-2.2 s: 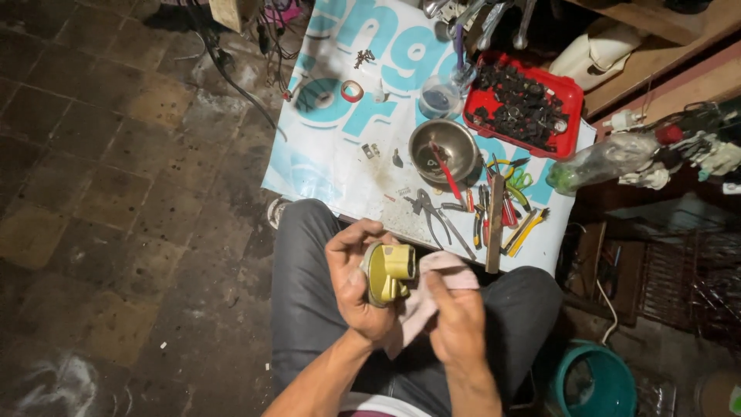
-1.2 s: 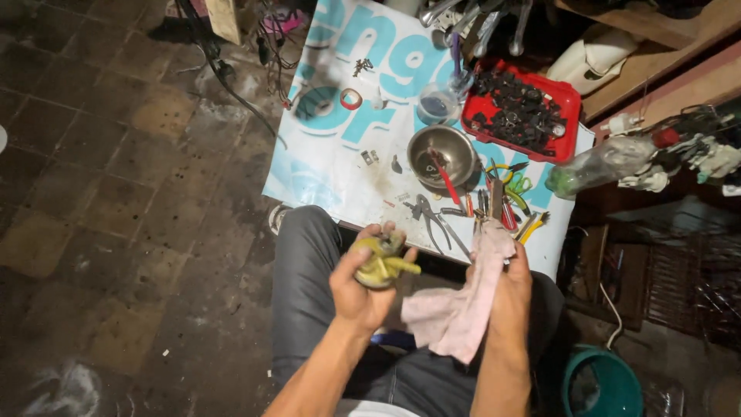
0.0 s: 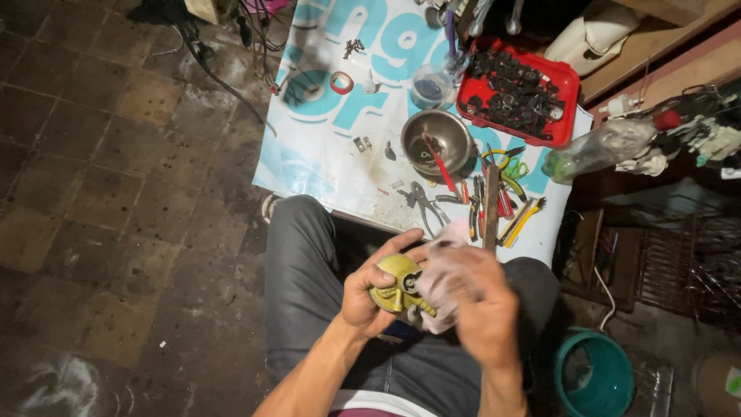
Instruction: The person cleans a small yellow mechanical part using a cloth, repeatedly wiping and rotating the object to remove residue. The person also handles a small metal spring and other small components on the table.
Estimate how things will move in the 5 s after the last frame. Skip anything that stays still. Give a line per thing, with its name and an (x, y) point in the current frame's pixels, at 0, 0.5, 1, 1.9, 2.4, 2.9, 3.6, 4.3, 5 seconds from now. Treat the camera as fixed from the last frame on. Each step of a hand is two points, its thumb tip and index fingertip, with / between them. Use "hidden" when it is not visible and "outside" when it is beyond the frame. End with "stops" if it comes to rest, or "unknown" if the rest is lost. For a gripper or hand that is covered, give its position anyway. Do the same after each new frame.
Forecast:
yellow gas regulator body: (397, 284) (387, 281) (358, 245) (338, 172) (335, 167) stops
pale pink cloth: (442, 278) (400, 241) (484, 243) (527, 222) stops
red toothbrush: (441, 166) (441, 166) (441, 166) (441, 166) (441, 166) (432, 144) (435, 153) (439, 161) (439, 158)
small black knob with metal stem: (389, 151) (389, 151) (389, 151) (382, 137) (372, 156) (381, 156) (399, 140) (429, 147) (429, 147)
left hand: (391, 279)/(422, 235) (392, 271)/(391, 227) (345, 234)/(362, 224) (331, 167)/(323, 155) (352, 161)/(342, 147) (375, 170)/(370, 157) (402, 140)/(398, 140) (414, 145)/(415, 155) (412, 138)/(413, 150)
right hand: (459, 284)/(440, 256) (401, 267)/(400, 250) (540, 204)/(534, 200) (378, 150)/(395, 147) (376, 177)/(379, 165) (430, 151)/(435, 142) (449, 163)/(444, 161) (456, 169)/(452, 166) (456, 170)/(450, 166)

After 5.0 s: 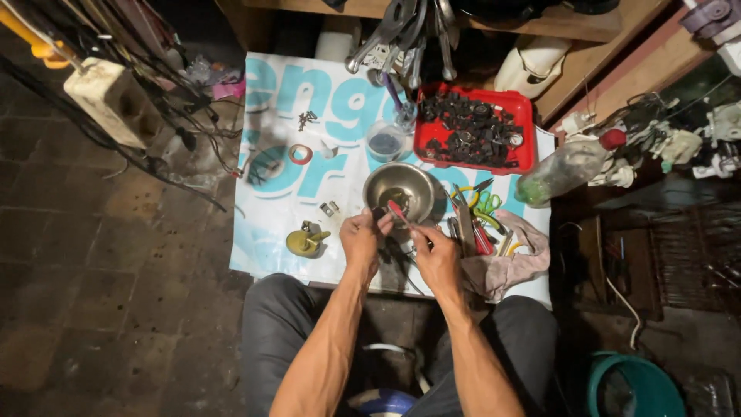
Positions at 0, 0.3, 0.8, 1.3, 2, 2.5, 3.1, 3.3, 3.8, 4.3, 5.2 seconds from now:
pale pink cloth: (511, 261) (511, 261) (511, 261) (511, 261) (499, 262) (393, 300) (401, 306) (384, 307) (376, 307) (395, 350) (380, 330)
small black knob with metal stem: (380, 217) (381, 217) (383, 215) (383, 220) (379, 264) hidden hidden hidden hidden (373, 347) hidden
left hand: (368, 205)/(373, 215) (378, 209)/(379, 211) (390, 221)/(390, 215) (380, 220)/(386, 221) (377, 261)/(376, 249) (411, 292)/(406, 272) (402, 311)/(402, 301) (383, 305)/(385, 302) (329, 310)/(311, 286) (383, 341)/(376, 317) (361, 320)/(357, 330)
right hand: (416, 230)/(411, 227) (414, 239)/(409, 234) (420, 237)/(414, 232) (413, 219)/(414, 212) (510, 263)/(512, 253) (422, 299)/(420, 277) (403, 310)/(410, 288) (401, 324)/(393, 298) (411, 313)/(405, 300) (389, 336)/(394, 327) (376, 314)/(380, 308)

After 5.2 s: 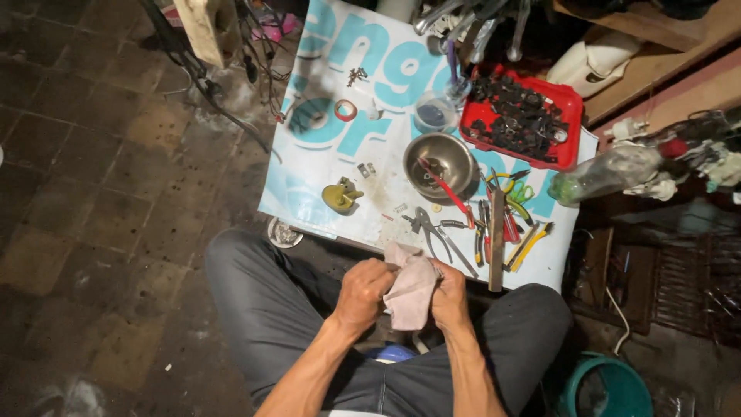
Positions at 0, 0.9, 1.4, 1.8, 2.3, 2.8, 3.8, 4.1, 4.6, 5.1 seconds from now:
yellow gas regulator body: (340, 196) (340, 196) (340, 196) (340, 196) (340, 196) (343, 191) (387, 280) (384, 282) (391, 280) (394, 280)
pale pink cloth: (410, 287) (414, 273) (412, 256) (429, 260) (438, 258) (437, 249) (407, 288) (401, 298) (411, 303) (407, 292)
small black knob with metal stem: hidden hidden (390, 250) (368, 239) (328, 216) stops
left hand: (397, 274)/(391, 283) (396, 275)/(405, 269) (382, 255)/(384, 248) (364, 243)/(363, 239) (326, 223)/(323, 217) (351, 205)/(331, 176) (386, 254)/(398, 266) (379, 261)/(375, 286) (383, 256)/(388, 276) (390, 261)/(395, 270)
right hand: (408, 273)/(412, 268) (402, 274)/(412, 267) (413, 265)/(410, 248) (432, 262)/(436, 253) (444, 260)/(454, 248) (457, 259)/(461, 245) (390, 287)/(388, 281) (397, 300)/(389, 291) (403, 297)/(404, 293) (403, 295)/(401, 294)

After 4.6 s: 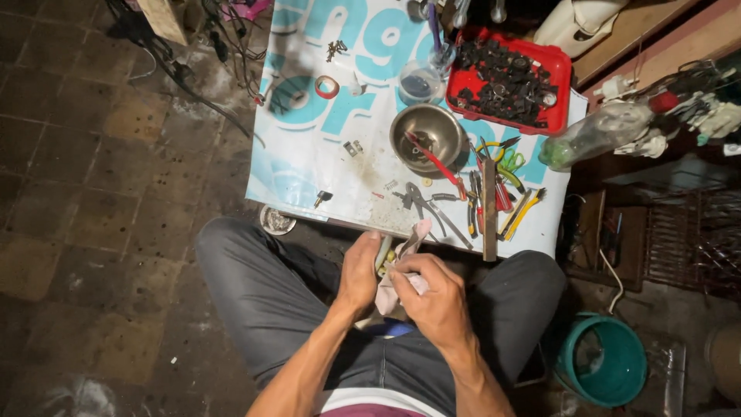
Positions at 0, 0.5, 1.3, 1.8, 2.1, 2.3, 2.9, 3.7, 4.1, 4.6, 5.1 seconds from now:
yellow gas regulator body: (386, 258) (389, 258) (384, 272) (367, 264) (369, 261) (361, 256) (322, 240) (330, 234) (348, 240) (356, 248) (344, 236)
pale pink cloth: (401, 278) (398, 269) (416, 260) (405, 270) (395, 259) (405, 273) (502, 221) (532, 222) stops
small metal spring: (391, 185) (391, 185) (391, 185) (391, 185) (391, 185) (391, 185) (391, 185) (388, 185) (370, 234) (406, 232) (391, 183)
left hand: (375, 235)/(382, 254) (382, 238)/(388, 247) (379, 252)/(400, 249) (351, 221)/(379, 240) (346, 222)/(392, 242) (335, 224)/(379, 235) (324, 232)/(327, 224) (356, 244)/(330, 216) (379, 262)/(355, 218) (382, 271)/(360, 221) (356, 236)/(345, 217)
right hand: (397, 274)/(398, 269) (397, 272)/(395, 271) (422, 242)/(430, 234) (419, 259)/(404, 261) (403, 261)/(387, 256) (417, 264)/(402, 264) (483, 210)/(482, 204) (385, 189)/(382, 175) (363, 242)/(368, 233) (404, 235)/(411, 231) (390, 186)/(390, 182)

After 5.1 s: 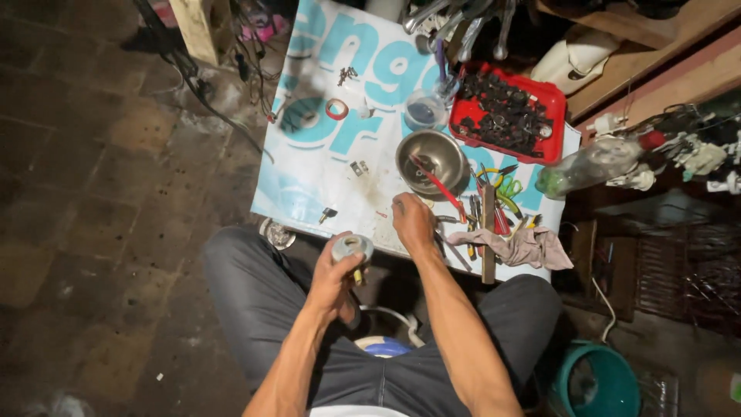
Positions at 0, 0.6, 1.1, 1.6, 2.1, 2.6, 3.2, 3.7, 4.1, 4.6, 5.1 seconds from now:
yellow gas regulator body: (352, 251) (343, 244) (347, 243) (352, 228) (380, 231) (388, 221) (361, 229) (358, 251) (379, 259) (413, 251) (417, 258)
pale pink cloth: (523, 248) (523, 248) (523, 248) (523, 248) (523, 248) (523, 248) (523, 248) (523, 248) (504, 240) (454, 297) (442, 298)
red toothbrush: (440, 186) (425, 170) (439, 157) (404, 213) (399, 231) (409, 232) (404, 221) (441, 182) stops
left hand: (363, 252)/(351, 234) (361, 263)/(338, 230) (326, 232)/(343, 225) (339, 217)/(348, 210) (383, 209)/(382, 225) (394, 205)/(393, 207) (372, 205)/(358, 227) (341, 215)/(366, 237) (376, 226)/(371, 236) (396, 218)/(401, 224) (393, 226)/(418, 244)
right hand: (395, 206)/(395, 202) (433, 180)/(433, 181) (451, 177)/(449, 171) (425, 222)/(419, 216) (421, 227)/(418, 230) (433, 243)/(429, 249) (418, 230)/(421, 235) (488, 209)/(507, 198) (541, 249)/(540, 245) (499, 273)/(505, 266) (452, 313)/(460, 302)

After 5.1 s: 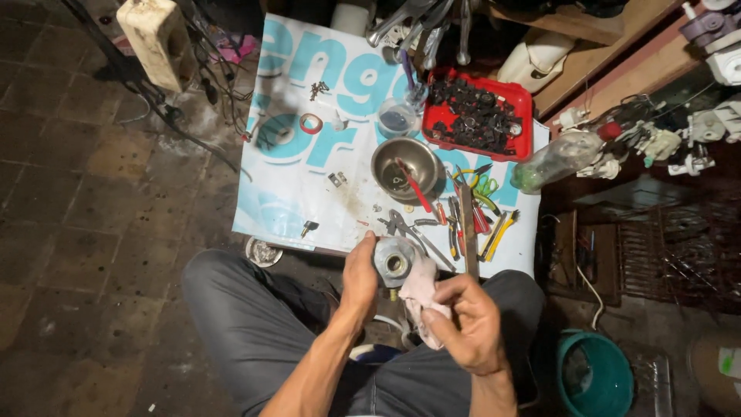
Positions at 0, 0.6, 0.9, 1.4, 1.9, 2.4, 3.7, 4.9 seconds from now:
pale pink cloth: (424, 299) (407, 277) (400, 287) (407, 282) (404, 291) (426, 263) (432, 268) (432, 282)
left hand: (368, 233)/(395, 248) (379, 247)/(396, 244) (387, 262)/(390, 248) (388, 243)/(380, 265) (403, 260)/(395, 262) (388, 233)/(389, 259) (378, 227)/(401, 234) (345, 260)/(396, 239)
right hand: (428, 313)/(434, 302) (394, 327)/(399, 327) (398, 315)/(414, 317) (376, 340)/(392, 337) (409, 314)/(412, 312) (350, 364)/(385, 339) (377, 355)/(391, 313) (429, 379)/(413, 342)

